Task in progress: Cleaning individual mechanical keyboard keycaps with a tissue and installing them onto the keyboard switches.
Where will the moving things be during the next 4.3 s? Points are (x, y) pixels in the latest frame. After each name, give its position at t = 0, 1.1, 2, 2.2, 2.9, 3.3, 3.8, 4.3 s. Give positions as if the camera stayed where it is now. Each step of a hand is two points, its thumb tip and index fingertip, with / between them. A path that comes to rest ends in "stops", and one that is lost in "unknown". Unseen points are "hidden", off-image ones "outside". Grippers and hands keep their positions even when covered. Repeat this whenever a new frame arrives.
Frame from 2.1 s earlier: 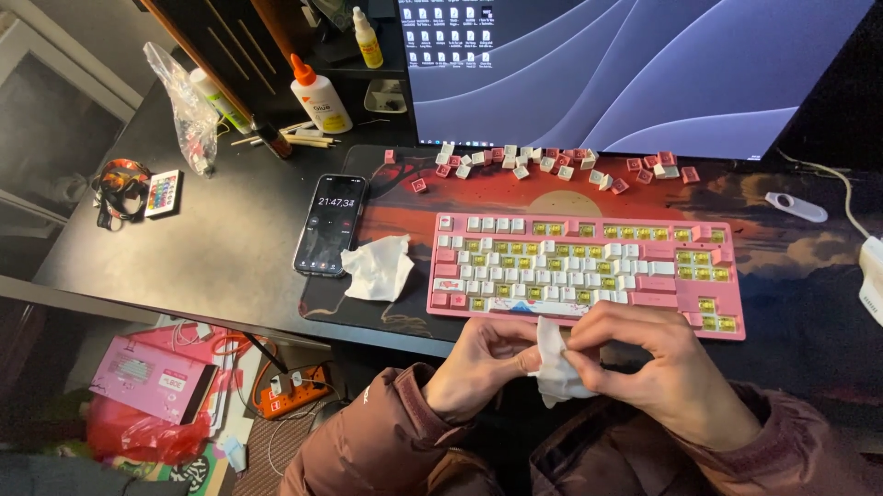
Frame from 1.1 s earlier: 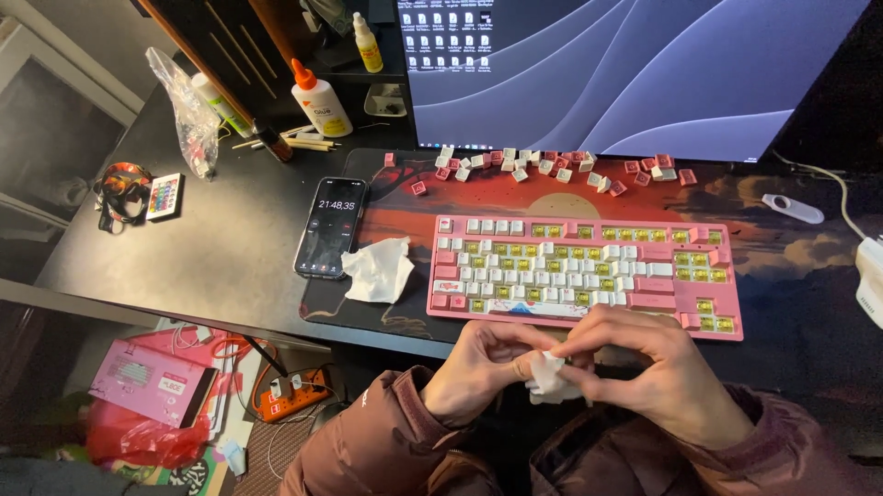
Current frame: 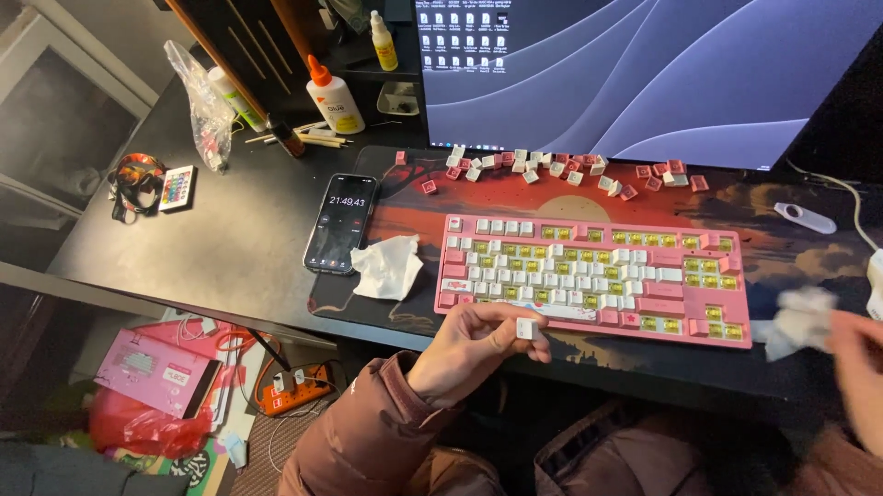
crumpled white tissue: (388, 267) (519, 241) (501, 246) (464, 238) (381, 282) stops
white keycap: (524, 328) (480, 311) (481, 298) (467, 289) (516, 309) (608, 253) stops
left hand: (517, 327)/(542, 324) (469, 312)/(497, 297) (470, 300)/(497, 295) (464, 283)/(488, 284) (507, 299)/(524, 299) (478, 299)/(492, 292) (487, 305)/(500, 299) (488, 304)/(500, 299)

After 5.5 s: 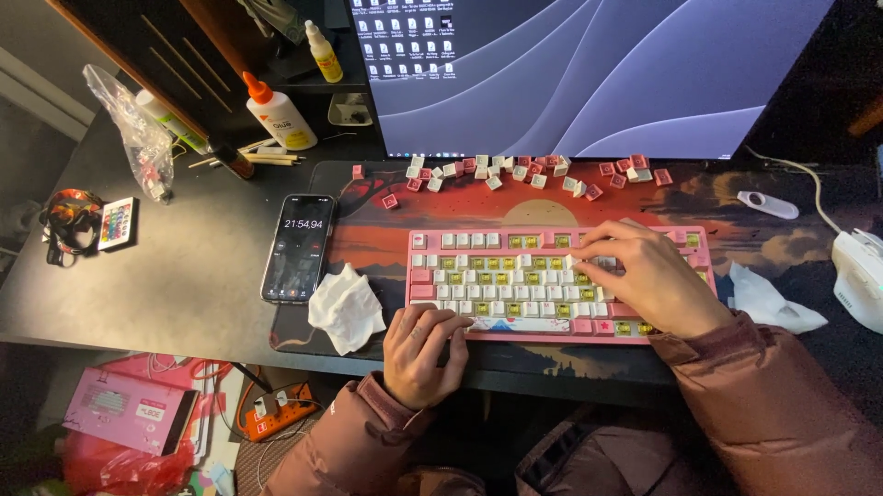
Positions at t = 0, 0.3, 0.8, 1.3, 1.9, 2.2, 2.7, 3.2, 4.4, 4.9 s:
white keycap: (573, 262) (564, 272) (536, 358) (574, 301) (573, 260) stops
white keycap: (579, 189) (579, 189) (579, 189) (579, 189) (579, 189) (579, 189) (578, 189) (543, 272) (550, 366) (543, 354)
left hand: (459, 330)/(468, 323) (469, 321)/(475, 311) (529, 343)/(528, 343) (541, 410)/(514, 407) (558, 434)/(563, 404) (506, 364)/(507, 359) (460, 328)/(460, 346) (493, 331)/(509, 303) (538, 377)/(560, 373) (532, 368)/(549, 363)
right hand: (583, 268)/(579, 265) (576, 291)/(569, 268) (549, 369)/(540, 340) (592, 319)/(586, 283) (582, 273)/(573, 253) (574, 270)/(577, 267) (582, 199)/(589, 183) (542, 292)/(542, 277) (569, 376)/(552, 342) (610, 353)/(599, 333)

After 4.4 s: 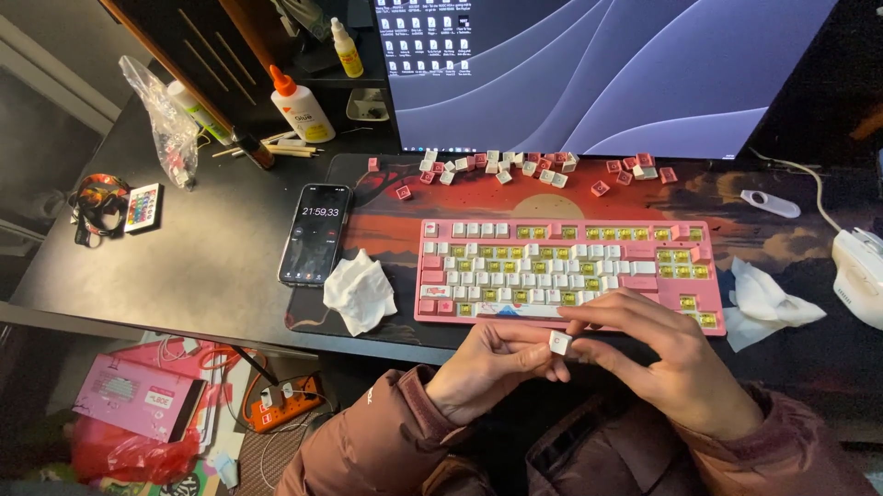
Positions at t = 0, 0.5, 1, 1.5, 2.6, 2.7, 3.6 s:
white wet wipe: (771, 296) (771, 296) (763, 301) (657, 348) (547, 363) (546, 364) (556, 375)
left hand: (548, 353)/(569, 352) (542, 347)/(558, 344) (541, 343)/(554, 334) (542, 343)/(555, 336) (537, 355)/(538, 351) (538, 357)/(537, 352) (545, 364)/(543, 362)
right hand: (578, 350)/(562, 318) (617, 332)/(607, 314) (770, 290)/(774, 280) (678, 354)/(670, 326) (558, 355)/(563, 355) (559, 354)/(561, 354) (561, 376)/(558, 356)

